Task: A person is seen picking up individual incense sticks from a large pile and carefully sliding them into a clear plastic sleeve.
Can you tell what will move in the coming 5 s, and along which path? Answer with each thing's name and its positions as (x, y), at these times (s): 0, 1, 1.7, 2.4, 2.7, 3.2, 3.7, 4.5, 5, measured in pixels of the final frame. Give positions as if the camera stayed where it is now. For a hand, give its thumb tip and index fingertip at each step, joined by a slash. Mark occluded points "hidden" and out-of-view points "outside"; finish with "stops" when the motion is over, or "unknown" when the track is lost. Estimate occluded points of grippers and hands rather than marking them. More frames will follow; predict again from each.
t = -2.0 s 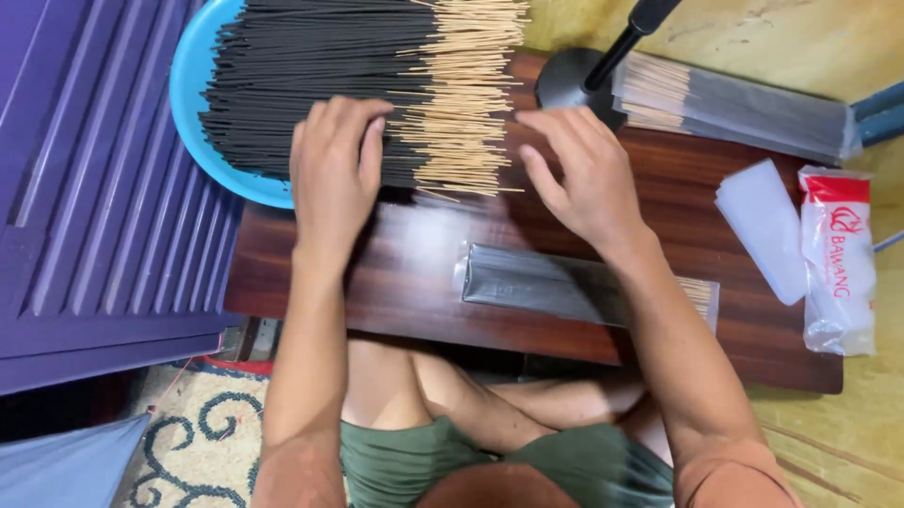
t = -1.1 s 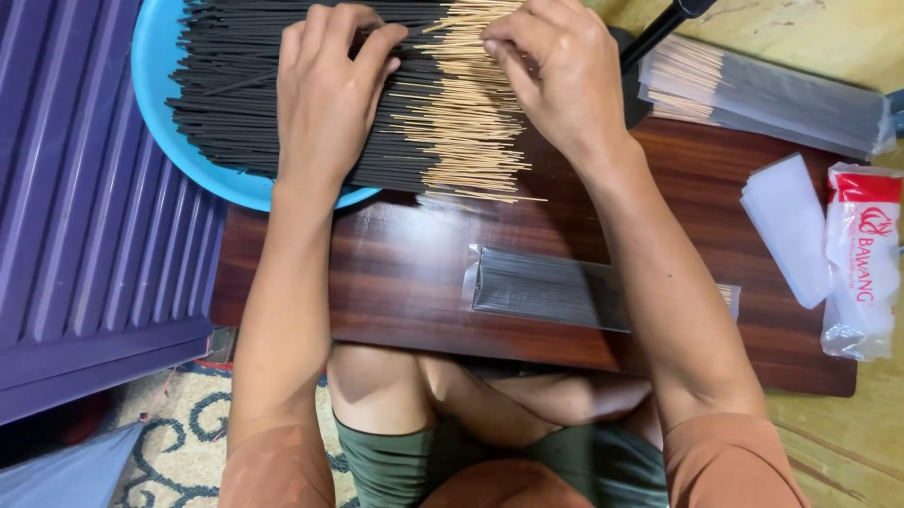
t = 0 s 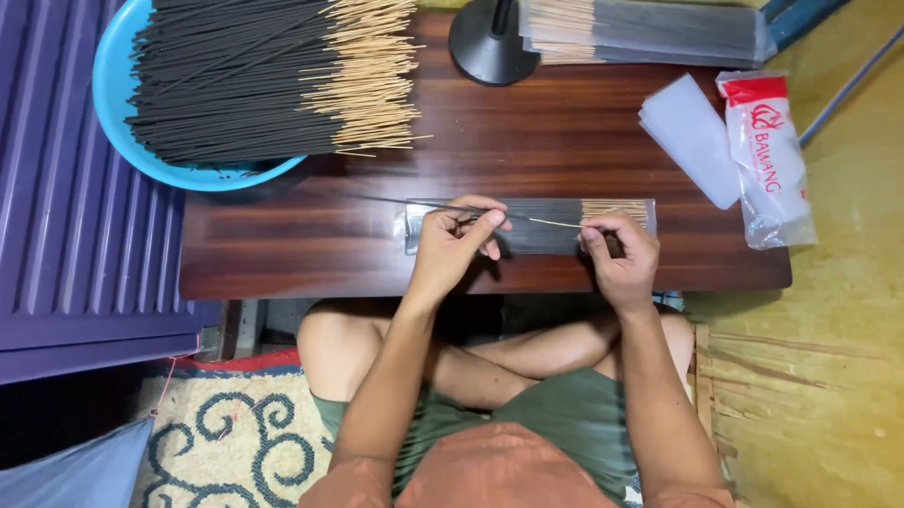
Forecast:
black incense stick with bamboo end: (466, 209) (469, 232) (504, 224) (478, 229) (480, 229) (518, 224) (496, 229) (517, 228) (537, 218)
left hand: (498, 214)/(503, 208) (504, 235)/(507, 224) (502, 228)/(504, 217) (511, 235)/(512, 225) (515, 237)/(516, 226) (504, 227)/(504, 217) (516, 235)/(516, 225) (512, 231)/(512, 221) (488, 221)/(491, 212)
right hand: (583, 225)/(581, 225) (603, 229)/(591, 245) (636, 222)/(615, 244) (598, 229)/(594, 244) (596, 233)/(594, 234) (649, 222)/(629, 237) (625, 227)/(612, 242) (651, 226)/(640, 230) (688, 225)/(667, 230)

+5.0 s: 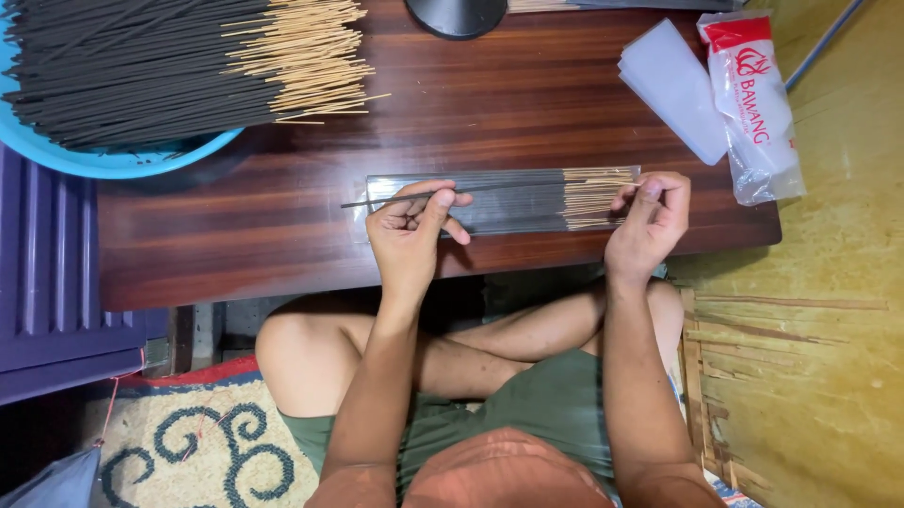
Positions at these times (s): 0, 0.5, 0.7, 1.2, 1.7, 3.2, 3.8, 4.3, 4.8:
black incense stick with bamboo end: (501, 186) (473, 198) (503, 183) (476, 191) (522, 179) (505, 184) (474, 185) (507, 176) (482, 186)
left hand: (447, 194)/(450, 184) (466, 200)/(469, 190) (442, 189)/(447, 181) (449, 191)/(454, 183) (409, 183)/(419, 175) (377, 188)/(392, 180) (383, 186)/(398, 179) (388, 184)/(404, 177) (431, 187)/(440, 183)
right hand: (663, 180)/(641, 188) (616, 180)/(604, 192) (658, 178)/(646, 178) (628, 177)/(617, 182) (687, 184)/(667, 184) (675, 175)/(650, 182) (630, 180)/(620, 185) (667, 180)/(653, 179) (636, 174)/(623, 180)

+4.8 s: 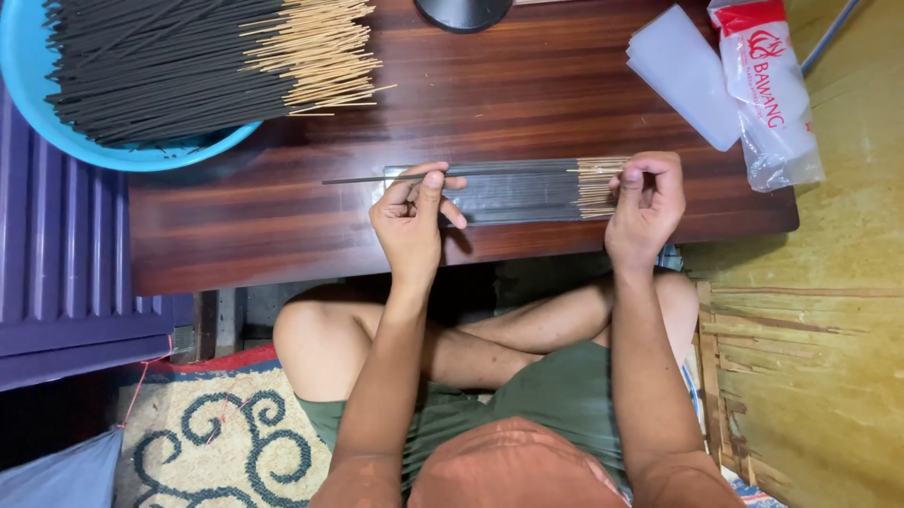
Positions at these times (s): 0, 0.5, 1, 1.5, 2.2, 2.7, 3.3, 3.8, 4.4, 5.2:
black incense stick with bamboo end: (486, 172) (488, 174) (432, 193) (452, 187) (422, 203) (432, 194) (439, 188) (405, 188) (448, 188) (421, 194)
left hand: (435, 172)/(444, 169) (446, 179)/(451, 172) (485, 198)/(488, 189) (470, 190)/(472, 178) (493, 202)/(496, 190) (486, 197)/(489, 186) (476, 191)/(479, 180) (495, 200)/(498, 189) (481, 190)/(484, 179) (488, 193)/(490, 180)
right hand: (638, 160)/(626, 167) (640, 167)/(621, 176) (567, 185)/(569, 200) (585, 169)/(580, 178) (548, 188)/(550, 195) (565, 180)/(561, 200) (577, 174)/(570, 196) (544, 192)/(549, 210) (585, 172)/(578, 194) (554, 179)/(558, 182)

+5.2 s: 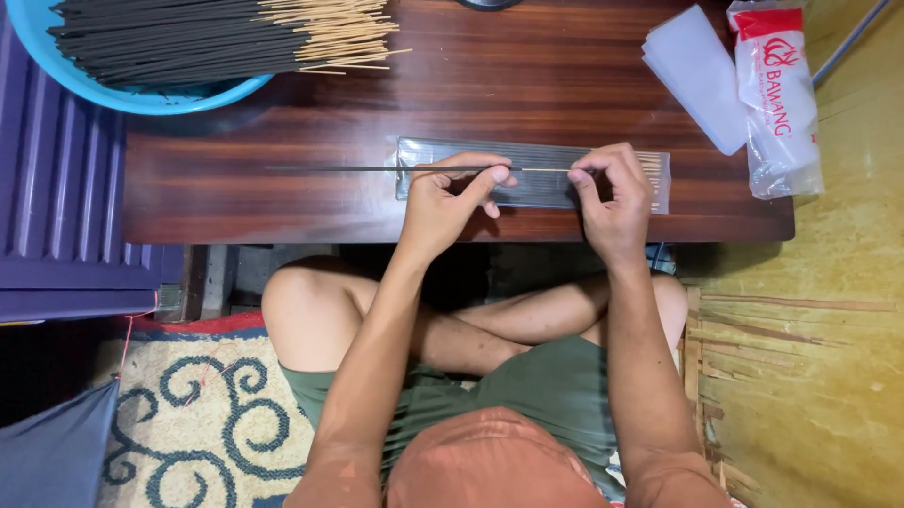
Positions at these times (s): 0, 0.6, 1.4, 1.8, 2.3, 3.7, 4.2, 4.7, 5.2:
black incense stick with bamboo end: (435, 169) (461, 164) (435, 169) (453, 164) (469, 152) (461, 147) (498, 138) (469, 145) (500, 147)
left hand: (504, 173)/(508, 160) (494, 166)/(500, 154) (504, 173)/(508, 162) (498, 168)/(503, 154) (478, 156)/(484, 145) (461, 145)/(470, 140) (439, 136)/(450, 129) (452, 142)/(460, 138) (443, 140)/(451, 138)
right hand: (570, 165)/(573, 169) (600, 153)/(594, 166) (572, 165)/(573, 178) (578, 160)/(581, 167) (602, 152)/(602, 158) (594, 152)/(595, 158) (631, 146)/(630, 153) (602, 154)/(600, 162) (625, 151)/(618, 164)

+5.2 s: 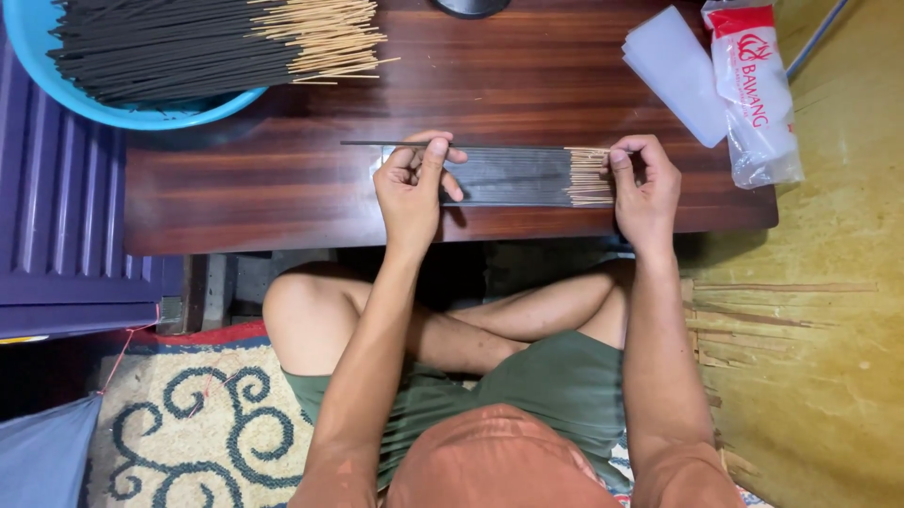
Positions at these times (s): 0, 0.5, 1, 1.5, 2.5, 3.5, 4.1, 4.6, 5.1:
black incense stick with bamboo end: (494, 145) (515, 139) (530, 139) (494, 148) (465, 166) (432, 182) (433, 186) (431, 183) (457, 164)
left hand: (440, 140)/(447, 138) (406, 131)/(417, 126) (393, 133)/(407, 130) (421, 142)/(430, 139) (465, 168)/(471, 160) (493, 193)/(497, 182) (492, 198)/(496, 188) (489, 192)/(494, 179) (462, 167)/(466, 157)
right hand: (614, 146)/(608, 159) (653, 144)/(639, 150) (673, 143)/(663, 142) (632, 153)/(614, 165) (609, 162)/(600, 170) (554, 193)/(560, 194) (568, 189)/(568, 198) (564, 190)/(566, 196) (588, 167)/(589, 169)

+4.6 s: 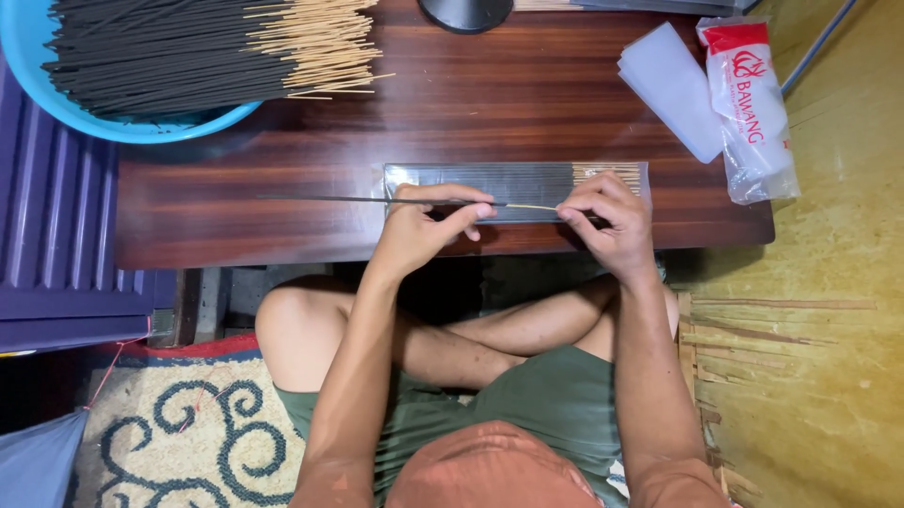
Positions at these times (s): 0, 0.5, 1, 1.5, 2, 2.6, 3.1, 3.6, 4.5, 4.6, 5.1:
black incense stick with bamboo end: (427, 200) (453, 182) (438, 183) (462, 179) (517, 165) (520, 165) (511, 167) (513, 169) (467, 179) (453, 189) (440, 200)
left hand: (484, 210)/(489, 197) (458, 186)/(461, 175) (464, 186)/(467, 176) (462, 184)/(465, 172) (430, 168)/(436, 160) (422, 165)/(430, 158) (422, 164)/(433, 159) (415, 160)/(427, 156) (455, 182)/(461, 173) (479, 195)/(483, 186) (486, 206)/(490, 194)
right hand: (560, 208)/(562, 213) (584, 185)/(585, 186) (580, 181)/(579, 184) (592, 177)/(585, 176) (613, 170)/(605, 171) (615, 167)/(609, 169) (602, 172)/(601, 174) (604, 176)/(603, 178) (589, 184)/(586, 186) (568, 194)/(570, 195) (566, 200)/(568, 202)

